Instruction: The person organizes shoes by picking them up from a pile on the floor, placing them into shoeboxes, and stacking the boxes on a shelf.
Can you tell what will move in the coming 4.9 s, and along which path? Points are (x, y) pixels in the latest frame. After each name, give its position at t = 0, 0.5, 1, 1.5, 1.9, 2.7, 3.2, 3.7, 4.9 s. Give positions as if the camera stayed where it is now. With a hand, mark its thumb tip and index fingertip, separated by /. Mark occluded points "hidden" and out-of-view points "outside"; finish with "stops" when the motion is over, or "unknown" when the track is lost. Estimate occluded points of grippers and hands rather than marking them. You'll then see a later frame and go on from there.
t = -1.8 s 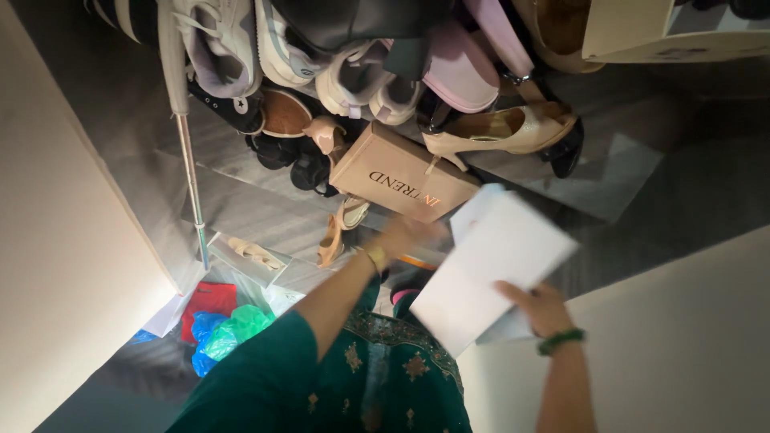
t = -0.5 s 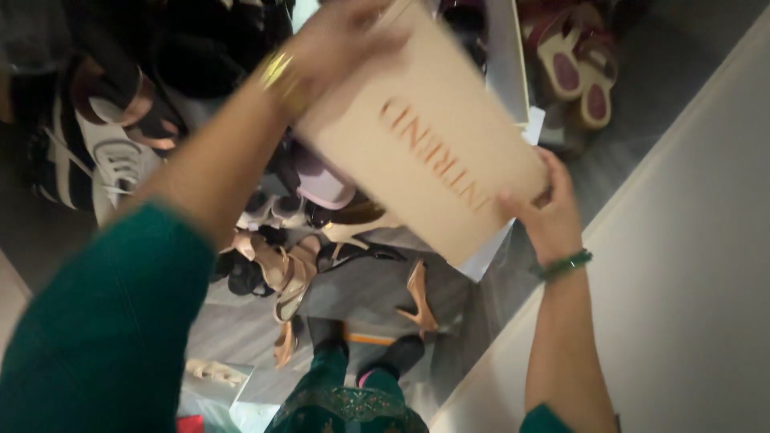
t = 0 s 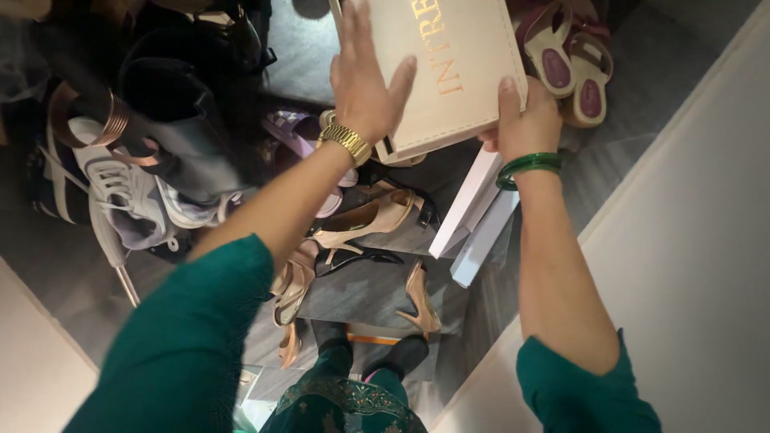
beige INTREND shoebox lid: (443, 66) (426, 67) (422, 26) (448, 30) (377, 229) (366, 327) (346, 248) (354, 295) (354, 295)
left hand: (413, 72)/(369, 11) (368, 46)/(349, 26) (386, 78)/(380, 79) (388, 155)/(355, 106) (294, 372)/(271, 321) (292, 348)/(295, 315) (333, 265)/(334, 235) (324, 360)/(326, 328) (447, 395)/(441, 371)
right hand: (511, 87)/(503, 95) (508, 71)/(500, 67) (518, 54)/(514, 64) (516, 159)/(512, 132) (402, 295)/(392, 294) (384, 326)/(379, 328) (389, 236)/(372, 233) (369, 344)/(361, 345) (401, 408)/(396, 409)

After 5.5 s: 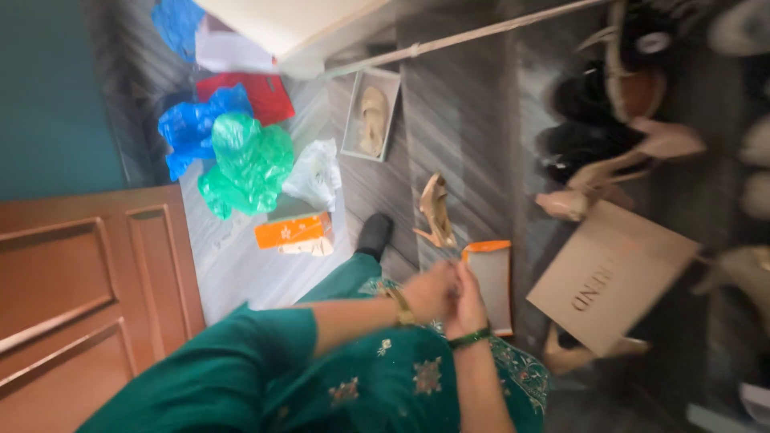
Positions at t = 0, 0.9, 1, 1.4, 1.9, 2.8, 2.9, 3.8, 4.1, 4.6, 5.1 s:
gold peep-toe high heel: (584, 355) (584, 355) (584, 355) (584, 355) (584, 355) (584, 355) (584, 355) (584, 355) (584, 355) (547, 376) (409, 212)
left hand: (452, 299)/(462, 277) (393, 233)/(395, 209) (396, 242)/(396, 212) (384, 222)/(382, 199) (343, 211)/(337, 186) (393, 239)/(398, 197) (396, 247)/(408, 212) (421, 252)/(420, 229) (404, 223)/(401, 204) (414, 279)/(418, 277) (394, 187)/(379, 170)
right hand: (464, 266)/(453, 264) (384, 234)/(388, 223) (383, 228)/(388, 215) (374, 214)/(376, 202) (343, 208)/(345, 199) (377, 214)/(385, 205) (391, 224)/(396, 215) (434, 253)/(435, 252) (492, 311)/(502, 314) (512, 369)/(526, 383) (385, 238)/(397, 241)

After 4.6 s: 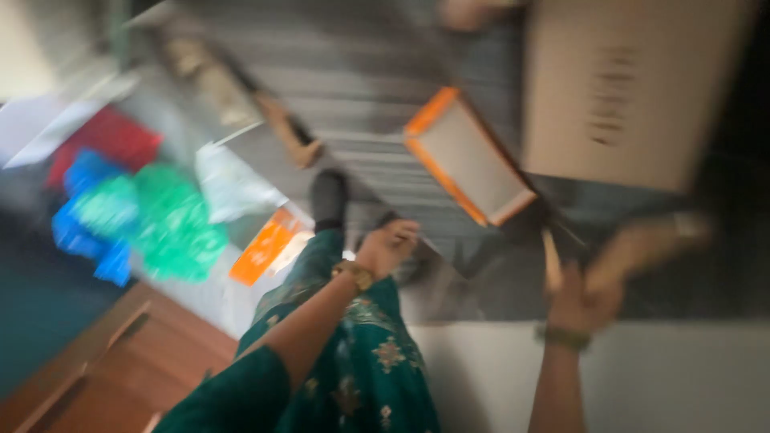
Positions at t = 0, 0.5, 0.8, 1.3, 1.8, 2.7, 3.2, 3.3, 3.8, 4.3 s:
beige INTREND shoebox lid: (626, 90) (626, 90) (626, 90) (626, 90) (626, 90) (654, 58) (629, 115) (609, 98) (578, 27) (558, 68)
gold peep-toe high heel: (286, 127) (286, 127) (246, 122) (189, 96) (250, 77) (447, 246) (652, 346) (635, 348) (647, 383) outside
gold peep-toe high heel: (632, 253) (322, 171) (308, 146) (345, 89) (375, 73) (466, 236) (538, 273) (541, 281) (562, 298) (569, 304)
left hand: (401, 235)/(406, 227) (319, 143)/(291, 136) (320, 131)/(295, 123) (318, 133)/(292, 110) (343, 143)/(343, 118) (627, 165)/(695, 156) (592, 142)/(605, 147) (545, 142)/(555, 146) (492, 44)/(560, 5) (434, 295)/(463, 268)
right hand: (578, 266)/(608, 270) (327, 220)/(345, 213) (321, 198)/(339, 187) (358, 147)/(360, 119) (376, 121)/(379, 108) (445, 253)/(448, 242) (493, 294)/(497, 283) (498, 300)/(501, 291) (516, 318)/(520, 306) (517, 322)/(516, 312)

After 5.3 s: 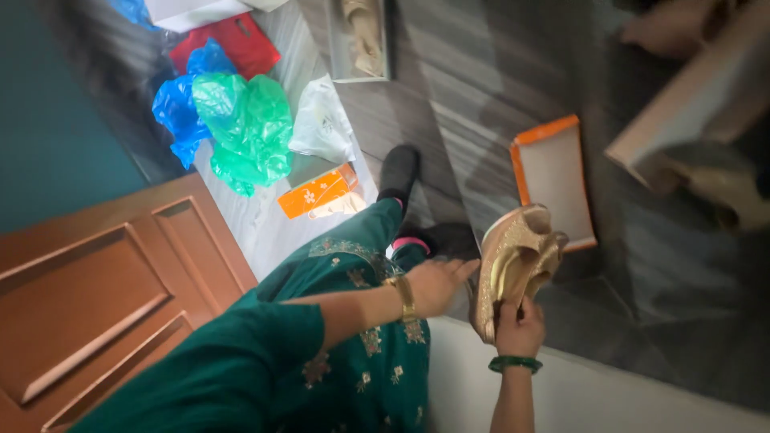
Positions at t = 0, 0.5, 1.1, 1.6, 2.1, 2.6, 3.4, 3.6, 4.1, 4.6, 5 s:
gold peep-toe high heel: (505, 267) (488, 217) (388, 200) (237, 199) (127, 150) (168, 90) (200, 54) (188, 36) (208, 67) (201, 31) (208, 56)
gold peep-toe high heel: (544, 267) (537, 204) (439, 189) (340, 142) (261, 104) (195, 73) hidden hidden hidden hidden (221, 34)
white open shoebox: (192, 11) (192, 11) (192, 11) (192, 11) (192, 11) (192, 11) outside outside (231, 9) (225, 49) (232, 44)
left hand: (449, 294)/(476, 260) (447, 278)/(447, 219) (360, 265)/(350, 206) (208, 247)/(197, 206) (123, 205)/(91, 165) (126, 111)/(131, 93) outside (193, 10)/outside (202, 21)/(204, 5) (210, 66)/(214, 68) (201, 62)/(204, 62)
right hand: (509, 301)/(516, 292) (494, 254)/(503, 243) (390, 237)/(403, 225) (261, 220)/(271, 212) (156, 173)/(163, 156) (170, 109)/(181, 100) (191, 70)/(204, 72) (178, 52)/(192, 53) (196, 79)/(211, 80) (196, 49)/(204, 47) (219, 47)/(219, 42)

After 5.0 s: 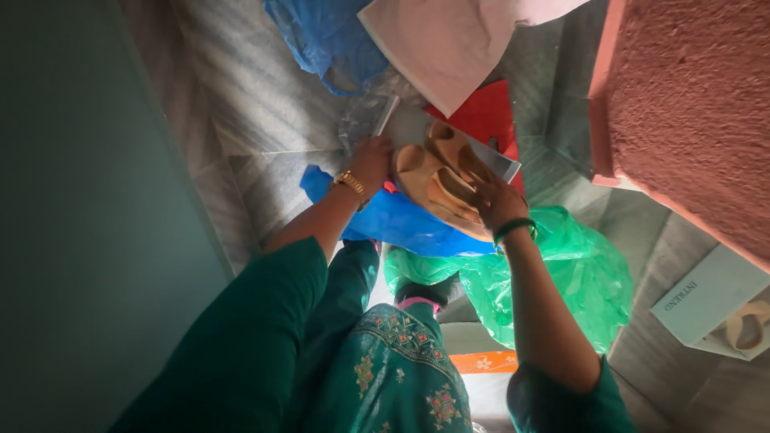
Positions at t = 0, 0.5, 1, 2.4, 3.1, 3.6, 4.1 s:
gold peep-toe high heel: (439, 192) (422, 175) (415, 157) (340, 115) (423, 162) (429, 178) outside
gold peep-toe high heel: (460, 152) (453, 149) (450, 133) (438, 143) (448, 137) hidden hidden
white open shoebox: (448, 150) (440, 150) (440, 132) (449, 137) (434, 132) (443, 139) (535, 427)
left hand: (390, 165)/(391, 160) (381, 163)/(389, 161) (383, 147)/(375, 123) (277, 125)/(273, 103) (373, 132)/(366, 120) (350, 137)/(341, 132) unknown
right hand: (474, 194)/(470, 180) (472, 186)/(463, 180) (451, 171)/(446, 154) (464, 151)/(494, 130) (485, 155)/(497, 135) (499, 220)/(528, 200) outside

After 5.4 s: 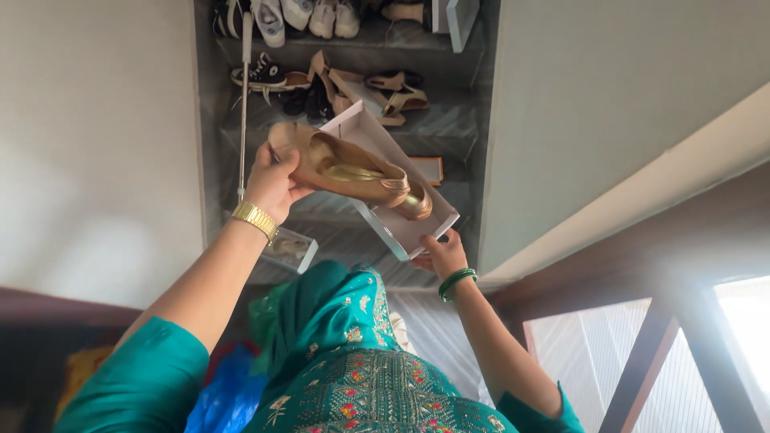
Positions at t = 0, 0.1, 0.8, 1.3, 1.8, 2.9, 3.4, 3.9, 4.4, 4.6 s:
gold peep-toe high heel: (339, 166) (337, 144) (335, 77) (373, 33) outside outside (444, 73) (435, 82) (448, 71) (473, 79)
gold peep-toe high heel: (407, 197) (408, 188) (391, 134) (397, 101) (417, 55) (410, 86) (432, 94) (451, 100) (450, 109) (449, 110)
white open shoebox: (387, 183) (395, 176) (382, 122) (377, 66) (392, 40) (388, 62) (457, 98) (454, 92) stops
left hand: (295, 151)/(288, 138) (296, 136)/(288, 124) (306, 63)/(297, 61) (346, 13)/(332, 17) outside (404, 22)/outside (450, 100)/(459, 92) (452, 103)/(447, 92) (451, 114)/(451, 100) (451, 123)/(458, 115)
right hand: (425, 237)/(435, 226) (429, 231)/(435, 222) (417, 151)/(421, 153) (421, 94)/(432, 95) (438, 63)/(446, 68) (421, 95)/(425, 97) (440, 135)/(444, 128) (460, 124)/(459, 130) (459, 89)/(466, 80) (474, 96)/(483, 85)

